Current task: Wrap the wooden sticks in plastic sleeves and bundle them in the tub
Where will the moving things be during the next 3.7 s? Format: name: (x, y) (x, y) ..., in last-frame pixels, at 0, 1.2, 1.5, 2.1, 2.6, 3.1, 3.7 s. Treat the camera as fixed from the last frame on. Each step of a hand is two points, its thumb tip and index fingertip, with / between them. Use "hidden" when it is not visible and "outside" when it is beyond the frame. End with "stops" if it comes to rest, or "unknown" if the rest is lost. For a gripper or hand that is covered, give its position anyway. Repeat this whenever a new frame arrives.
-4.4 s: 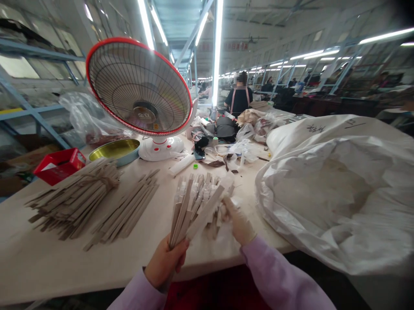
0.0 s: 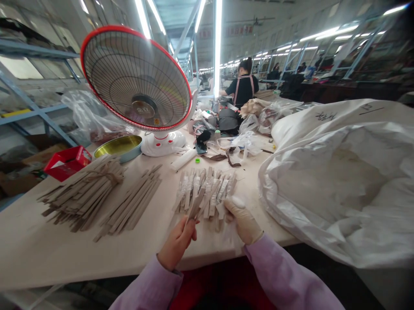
bunch of flat wooden sticks: (193, 214) (195, 233) (196, 229) (188, 211) (193, 197) (196, 216) (193, 230)
bunch of clear plastic sleeves: (235, 205) (221, 235) (221, 233) (220, 209) (227, 211) (237, 198) (234, 209)
left hand: (197, 223)/(200, 227) (198, 238)/(196, 237) (197, 234)/(194, 237) (186, 217)/(185, 221) (198, 203)/(198, 205) (199, 218)/(203, 224) (188, 234)/(192, 218)
right hand: (225, 201)/(227, 209) (211, 215)/(211, 223) (218, 207)/(215, 216) (213, 204)/(212, 210) (227, 198)/(221, 196) (225, 200)/(226, 210) (223, 203)/(223, 211)

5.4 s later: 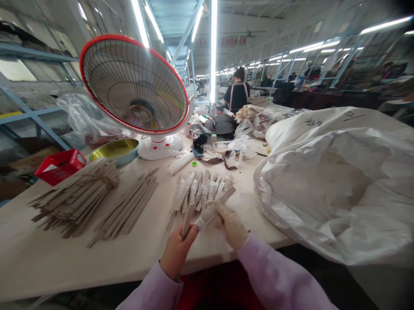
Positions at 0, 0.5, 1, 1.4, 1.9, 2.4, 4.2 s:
bunch of flat wooden sticks: (187, 224) (196, 208) (200, 218) (195, 221) (203, 232) (202, 226) (199, 217)
bunch of clear plastic sleeves: (224, 219) (226, 215) (227, 211) (225, 214) (230, 210) (225, 219) (219, 211)
left hand: (194, 227)/(195, 233) (197, 204)/(201, 196) (210, 220)/(208, 227) (205, 220)/(202, 228) (208, 232)/(207, 235) (205, 230)/(203, 226) (203, 220)/(203, 224)

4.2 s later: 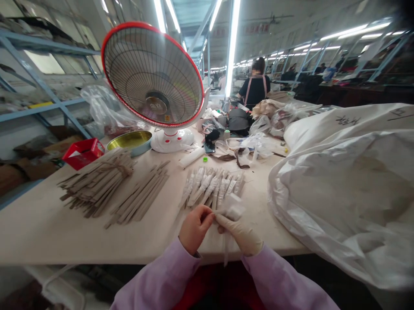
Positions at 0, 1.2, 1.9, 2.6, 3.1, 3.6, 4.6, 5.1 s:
bunch of flat wooden sticks: hidden hidden (179, 216) (202, 210) (220, 179) (221, 197) (209, 211) (207, 213)
bunch of clear plastic sleeves: (232, 208) (240, 210) (244, 204) (241, 221) (243, 211) (243, 207) (242, 218) (252, 211)
right hand: (218, 214)/(220, 221) (229, 207)/(230, 217) (229, 203)/(230, 214) (231, 206)/(222, 213) (240, 195)/(237, 194) (235, 207)/(229, 206) (226, 217)/(226, 223) (243, 203)/(229, 208)

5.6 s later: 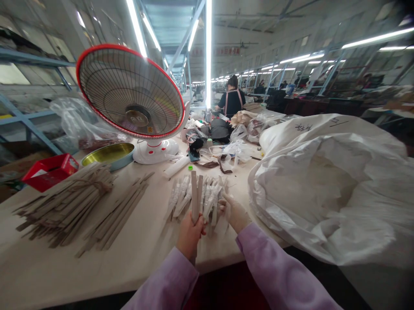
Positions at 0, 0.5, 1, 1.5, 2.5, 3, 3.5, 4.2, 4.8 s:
bunch of flat wooden sticks: (196, 205) (203, 212) (195, 227) (206, 213) (199, 215) (214, 205) (215, 203) (223, 228) (210, 225)
bunch of clear plastic sleeves: (225, 209) (221, 219) (237, 208) (221, 216) (213, 229) hidden hidden hidden hidden
left hand: (203, 219)/(200, 220) (215, 232)/(208, 232) (201, 244)/(197, 257) (208, 231)/(205, 235) (202, 233)/(200, 240) (208, 208)/(209, 203) (218, 216)/(218, 213) (233, 246)/(231, 242) (221, 235)/(219, 238)
right hand: (224, 193)/(223, 200) (222, 209)/(215, 207) (231, 200)/(232, 209) (214, 213)/(216, 223) (228, 205)/(213, 215) (280, 193)/(271, 191) (295, 204)/(301, 206) (256, 197)/(256, 203) (232, 217)/(231, 224)

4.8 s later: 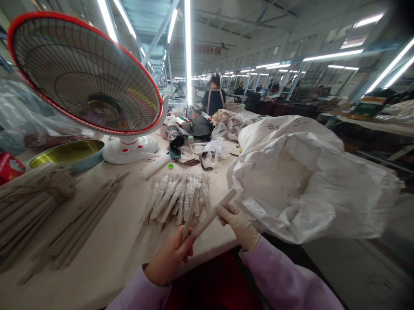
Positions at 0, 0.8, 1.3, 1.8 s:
bunch of flat wooden sticks: (188, 224) (177, 197) (181, 207) (222, 243)
left hand: (199, 232)/(197, 236) (182, 207)/(181, 206) (188, 219)/(188, 215) (220, 254)/(220, 269)
right hand: (210, 213)/(209, 220) (234, 193)/(226, 193) (287, 192)/(289, 194) (237, 204)/(239, 206)

